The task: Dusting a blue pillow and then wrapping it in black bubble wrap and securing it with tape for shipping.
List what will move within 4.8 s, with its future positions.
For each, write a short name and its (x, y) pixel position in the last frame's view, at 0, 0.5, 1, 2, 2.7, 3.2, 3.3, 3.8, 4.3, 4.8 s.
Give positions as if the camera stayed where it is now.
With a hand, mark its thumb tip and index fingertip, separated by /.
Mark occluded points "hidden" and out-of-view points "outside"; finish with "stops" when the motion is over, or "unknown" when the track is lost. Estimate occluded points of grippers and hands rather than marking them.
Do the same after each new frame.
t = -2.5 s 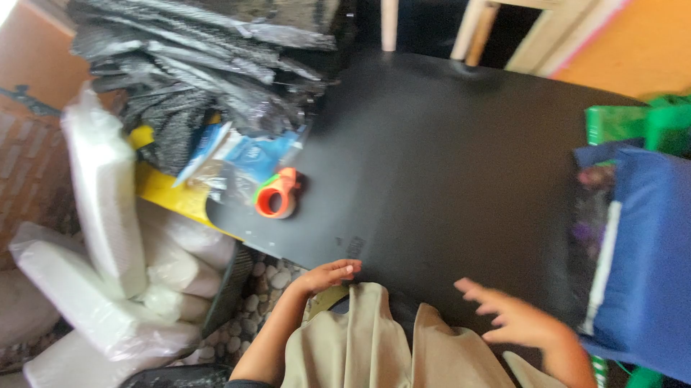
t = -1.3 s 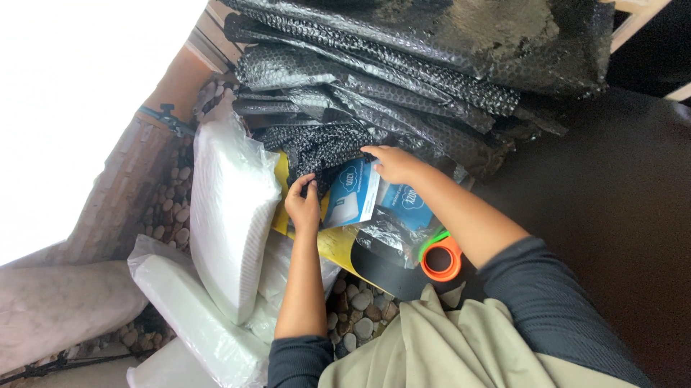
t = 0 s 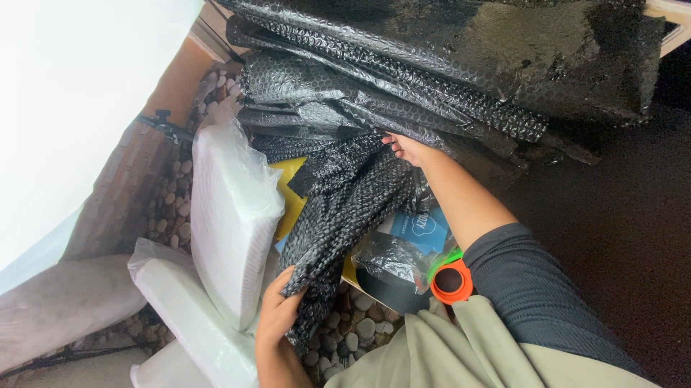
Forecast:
black bubble wrap sheet: (340, 210) (276, 255) (389, 300) (627, 282) outside outside outside outside outside outside
right hand: (388, 132)/(382, 142) (376, 172)/(387, 181) (420, 283)/(418, 226) outside outside outside outside outside outside outside

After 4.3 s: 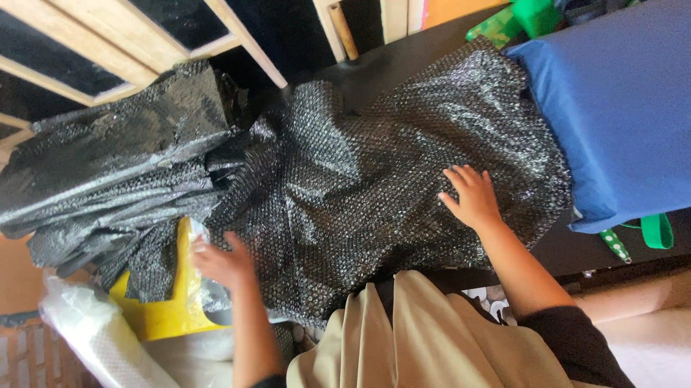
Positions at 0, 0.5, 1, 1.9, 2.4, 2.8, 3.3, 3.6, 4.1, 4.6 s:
black bubble wrap sheet: (378, 189) (382, 189) (408, 186) (384, 179) (378, 185) (377, 182) (374, 172) (373, 170) (384, 157) (380, 180)
blue pillow in a bag with handles: (615, 119) (652, 109) outside (615, 124) (615, 124) (615, 124) (615, 124) (615, 124) (639, 121) (671, 87)
left hand: (229, 234)/(208, 233) (309, 226)/(299, 220) (410, 202)/(410, 194) (372, 193)/(361, 180) (339, 224)/(313, 209) (326, 220)/(311, 215) (366, 218)/(345, 176) (366, 219)/(343, 177) (468, 198)/(469, 163) (508, 206)/(511, 166)
right hand: (443, 195)/(445, 171) (587, 158)/(603, 156) outside (486, 190)/(481, 171) (465, 176)/(473, 155) (474, 153)/(486, 148) (461, 107)/(479, 90) (454, 100)/(469, 89) (546, 130)/(559, 146) (613, 99)/(636, 127)

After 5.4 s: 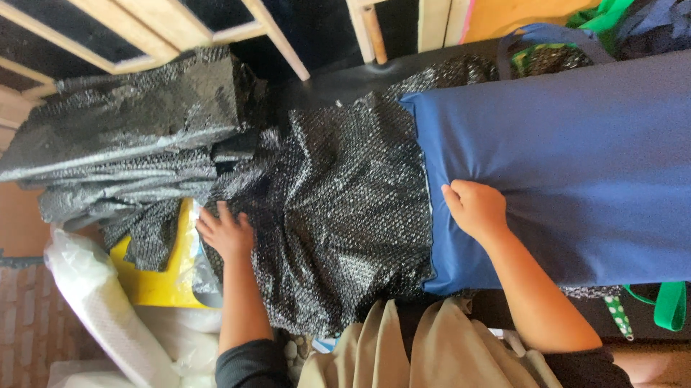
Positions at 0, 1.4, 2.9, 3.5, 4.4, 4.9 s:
black bubble wrap sheet: (340, 210) (636, 172) stops
blue pillow in a bag with handles: (561, 178) (510, 173) (463, 200) (451, 203) (435, 207) (437, 213)
left hand: (248, 217)/(227, 202) (333, 239)/(316, 206) (336, 233)/(321, 225) (328, 244)/(318, 233) (319, 254)/(306, 238) (259, 284)/(232, 284)

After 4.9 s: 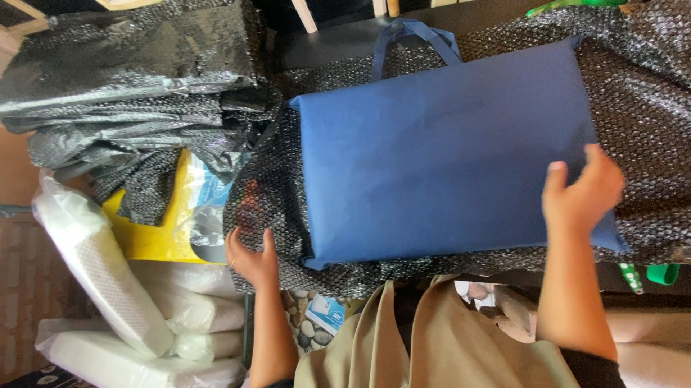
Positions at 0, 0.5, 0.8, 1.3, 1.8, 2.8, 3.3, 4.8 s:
black bubble wrap sheet: (632, 145) (280, 216) (281, 223) (268, 218) (333, 221) (336, 187) (350, 167) (339, 173)
blue pillow in a bag with handles: (448, 162) (455, 160) (452, 164) (451, 168) (492, 153) stops
left hand: (264, 231)/(237, 229) (234, 258)/(228, 260) (225, 259)/(230, 263) (271, 259)/(275, 247) (390, 253)/(385, 233) (378, 245)/(360, 203) (382, 244)/(363, 201) (284, 176)/(289, 175)
right hand: (559, 165)/(591, 146) (350, 258)/(323, 239) (357, 249)/(333, 239) (338, 234)/(336, 225) (353, 212)/(357, 205) (283, 95)/(285, 95) (370, 71)/(382, 51) (341, 228)/(346, 194)

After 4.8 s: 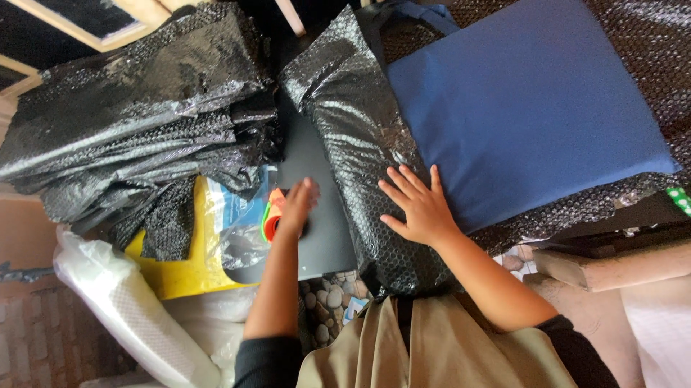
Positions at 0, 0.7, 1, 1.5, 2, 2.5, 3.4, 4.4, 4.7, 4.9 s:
black bubble wrap sheet: (367, 162) (361, 148) (366, 143) outside outside outside (518, 114) (487, 133) (487, 138) (483, 139)
left hand: (306, 180)/(309, 181) (299, 81)/(296, 83) (325, 137)/(303, 125) (444, 229)/(417, 175) (462, 227)/(434, 167) (465, 229)/(435, 170) (437, 155)/(427, 164) (411, 197)/(401, 168) (389, 177)/(394, 160) (396, 162)/(385, 165)
right hand: (380, 218)/(378, 182) (379, 210)/(377, 176) (384, 212)/(378, 178) (468, 194)/(457, 170) outside outside (512, 244)/(518, 236) (425, 179)/(423, 177) (410, 211)/(412, 183) (412, 225)/(411, 186)

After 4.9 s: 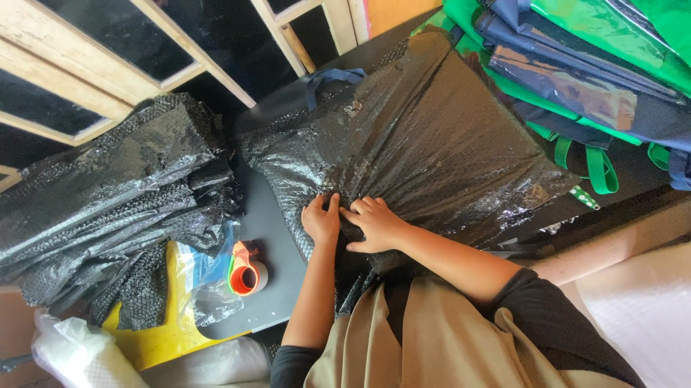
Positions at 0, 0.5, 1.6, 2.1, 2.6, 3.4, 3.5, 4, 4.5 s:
black bubble wrap sheet: (399, 167) (396, 168) (388, 177) (383, 171) (377, 169) (378, 170) (379, 170) (383, 168) (383, 176)
blue pillow in a bag with handles: (335, 78) (345, 73) (355, 74) (353, 67) (342, 64) (335, 72) stops
left hand: (336, 197)/(328, 202) (331, 198)/(326, 204) (305, 195)/(298, 204) (304, 199)/(296, 208) (308, 199)/(299, 207) (310, 197)/(302, 206) (311, 196)/(302, 205) (311, 206)/(296, 177) (317, 210)/(309, 185)
right hand: (349, 249)/(345, 216) (527, 145)/(558, 122) (543, 226)/(536, 224) (524, 228)/(516, 222) (437, 53)/(446, 51) (364, 105)/(360, 93) (351, 165)/(338, 146) (317, 178)/(318, 151) (305, 166)/(304, 163)

